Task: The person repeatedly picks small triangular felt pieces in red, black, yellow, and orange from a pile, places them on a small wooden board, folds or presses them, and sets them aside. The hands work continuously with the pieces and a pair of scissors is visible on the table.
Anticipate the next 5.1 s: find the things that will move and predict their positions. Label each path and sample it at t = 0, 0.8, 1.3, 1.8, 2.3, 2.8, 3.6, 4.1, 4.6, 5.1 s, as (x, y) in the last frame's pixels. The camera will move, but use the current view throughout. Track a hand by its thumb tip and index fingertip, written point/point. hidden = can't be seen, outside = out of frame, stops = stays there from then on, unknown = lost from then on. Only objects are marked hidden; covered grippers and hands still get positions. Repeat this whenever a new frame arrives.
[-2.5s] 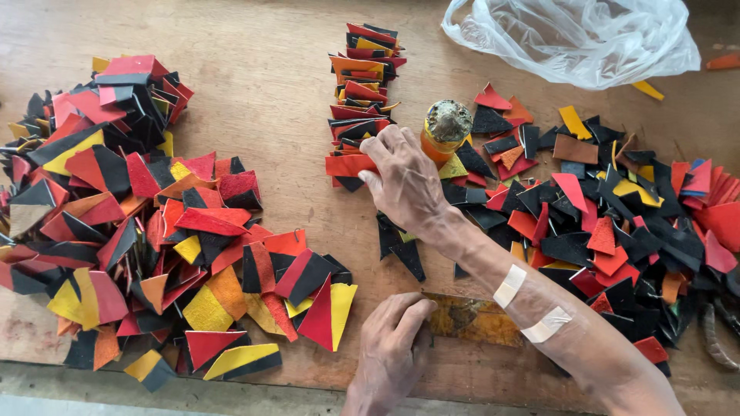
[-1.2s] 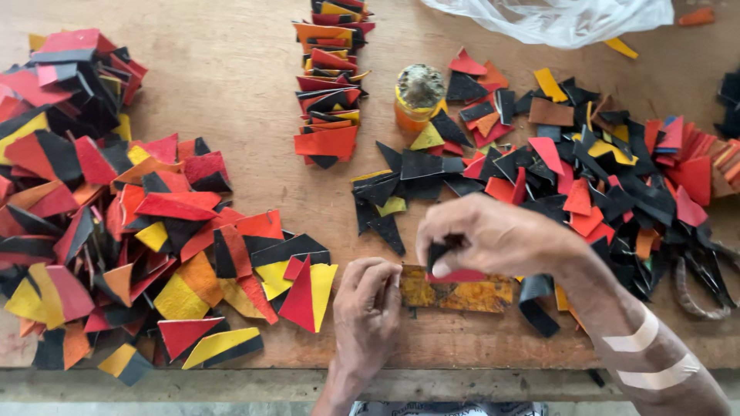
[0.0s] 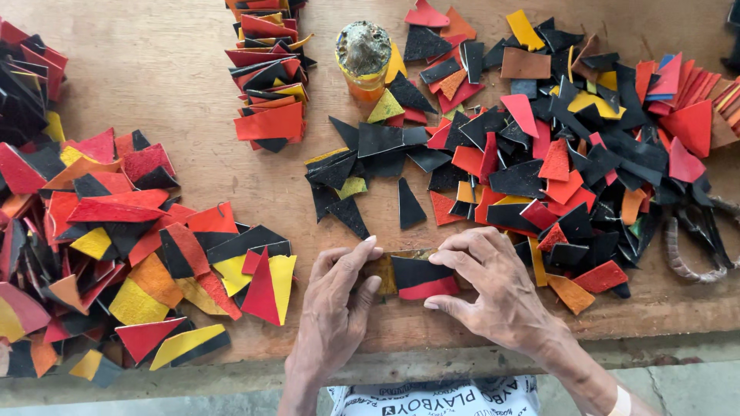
black and crimson patch: (424, 278) (423, 281) (420, 278) (419, 278) (409, 279) (402, 278) (404, 279) (409, 281) (414, 278) (417, 277)
orange felt piece: (570, 294) (570, 294) (570, 294) (570, 294) (570, 294) (570, 294) (570, 294) (598, 277) (434, 245) (421, 235)
left hand: (378, 283)/(373, 238) (398, 298)/(401, 275) (421, 333)/(424, 288) (449, 353)/(428, 291) (427, 355)/(418, 291) (420, 355)/(408, 294) (420, 354)/(410, 293) (427, 355)/(418, 293) (433, 353)/(423, 290) (436, 351)/(426, 288)
right hand: (427, 307)/(435, 259) (453, 306)/(460, 261) (462, 290)/(462, 263) (487, 271)/(488, 262) (539, 259)/(539, 247) (644, 241)/(650, 226) (580, 245)/(609, 215) (588, 301)/(578, 273) (448, 243)/(441, 224) (434, 243)/(423, 223)

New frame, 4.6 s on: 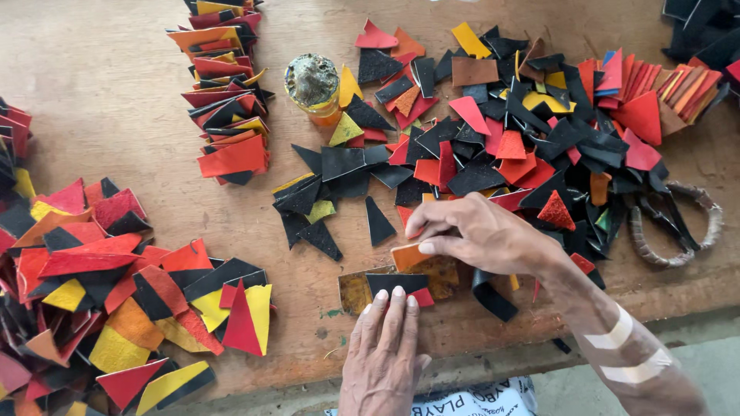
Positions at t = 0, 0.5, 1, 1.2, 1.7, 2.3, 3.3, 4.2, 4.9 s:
orange felt piece: (412, 255) (397, 247) (398, 252) (398, 246) (409, 247) (406, 258) (392, 263) (473, 238) (473, 238)
left hand: (426, 362)/(409, 300) (429, 360)/(411, 298) (431, 360)/(415, 299) (431, 360)/(415, 299) (430, 360)/(415, 300) (431, 363)/(415, 301) (422, 358)/(407, 305) (403, 340)/(400, 312) (409, 344)/(408, 310)
right hand: (423, 252)/(415, 234) (411, 254)/(398, 235) (414, 247)/(421, 242) (412, 250)/(417, 238) (415, 251)/(412, 238) (412, 257)/(406, 239) (402, 265)/(398, 251) (500, 140)/(482, 132) (449, 177)/(436, 162)

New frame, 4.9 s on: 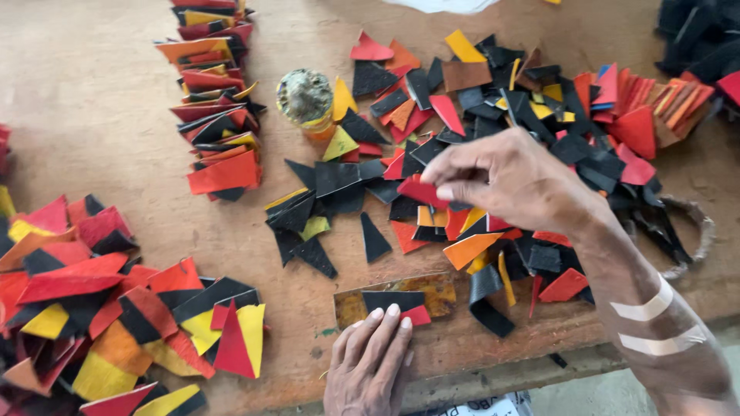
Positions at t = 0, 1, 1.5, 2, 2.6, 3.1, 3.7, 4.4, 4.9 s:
orange felt piece: (471, 250) (469, 245) (479, 191) (477, 169) (458, 165) (468, 133) (475, 111) stops
crimson felt piece: (423, 191) (381, 126) stops
long orange-red felt piece: hidden hidden hidden hidden hidden hidden hidden (414, 204) (453, 160)
right hand: (446, 189)/(432, 174) (483, 241)/(477, 199) (530, 151)/(541, 121) (499, 163)/(489, 146) (473, 188)/(476, 136) (473, 191)/(461, 185) (449, 174)/(457, 161) (421, 218)/(433, 195) (471, 171)/(466, 156)

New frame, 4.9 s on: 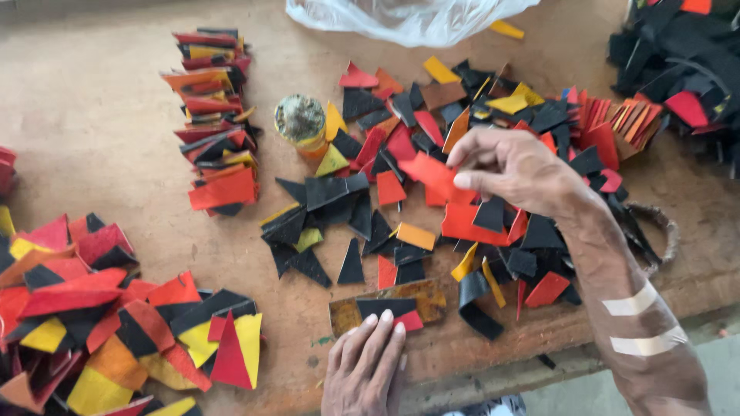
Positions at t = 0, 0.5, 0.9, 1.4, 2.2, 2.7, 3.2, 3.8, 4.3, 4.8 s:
black and crimson patch: (390, 314) (390, 312) (390, 314) (388, 314) (388, 314) (390, 311) (382, 314) (385, 316) (278, 220) (224, 189)
long orange-red felt piece: (437, 177) (377, 285) (381, 287) (381, 285) (379, 286) (408, 250) (394, 303) (390, 301) (277, 227) (222, 177)
small stained board: (387, 309) (387, 309) (387, 309) (387, 309) (387, 309) (387, 309) (380, 303) (376, 296) (382, 319) (382, 319)
left hand: (401, 358)/(399, 326) (400, 360)/(399, 325) (403, 360)/(400, 326) (293, 359)/(274, 337) (379, 322)/(347, 300) (379, 317)/(363, 288) (368, 325)/(360, 295) (369, 327)/(371, 317) (335, 321)/(312, 305) (358, 326)/(352, 312)
right hand: (454, 186)/(449, 173) (400, 280)/(390, 269) (401, 280)/(392, 271) (414, 263)/(390, 259) (407, 294)/(400, 269) (416, 265)/(411, 244) (396, 317)/(384, 291) (389, 309)/(379, 284) (302, 230)/(295, 209) (242, 180)/(231, 158)

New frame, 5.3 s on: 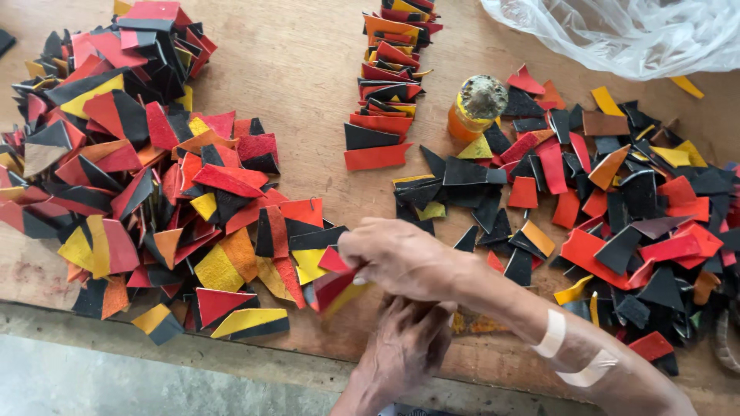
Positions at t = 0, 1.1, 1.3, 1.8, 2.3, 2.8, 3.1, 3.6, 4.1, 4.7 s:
red and yellow patch: (338, 291) (483, 304) (481, 308) (482, 319) (462, 307) (459, 313) (469, 319) (465, 320) (464, 320) (467, 331)
left hand: (436, 336)/(449, 303) (440, 328)/(429, 264) (460, 325)/(442, 280) (456, 324)/(456, 299) (422, 296)/(433, 280) (434, 342)/(436, 278) (424, 343)/(432, 282) (418, 340)/(435, 280) stops
right hand: (364, 280)/(359, 262) (500, 308)/(496, 297) (488, 331)/(478, 305) (490, 324)/(486, 294) (485, 321)/(493, 312) (469, 344)/(475, 289) (482, 350)/(489, 297) (474, 353)/(489, 299) (478, 359)/(495, 297) (486, 352)/(492, 323)

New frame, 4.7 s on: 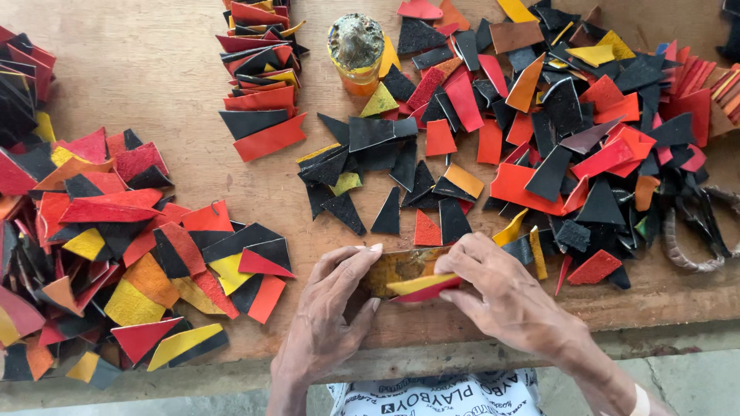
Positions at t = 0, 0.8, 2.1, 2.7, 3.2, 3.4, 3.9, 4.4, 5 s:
red and yellow patch: (423, 288) (422, 263) (424, 283) (422, 281) (411, 281) (409, 282) (406, 287) (398, 289) (389, 293)
curved black strip: hidden hidden hidden hidden hidden hidden (504, 284) (496, 289) (486, 294)
left hand: (373, 306)/(374, 245) (373, 307)/(374, 248) (374, 309)/(374, 248) (433, 347)/(426, 289) (439, 337)/(430, 287) (430, 329)/(427, 287) (422, 326)/(418, 293) (416, 325)/(411, 294) (406, 331)/(403, 300)
right hand: (446, 303)/(445, 273) (440, 283)/(423, 237) (441, 307)/(444, 250) (442, 310)/(440, 253) (446, 300)/(436, 260) (444, 286)/(438, 241) (507, 237)/(535, 190) (469, 259)/(468, 225) (510, 358)/(501, 326)

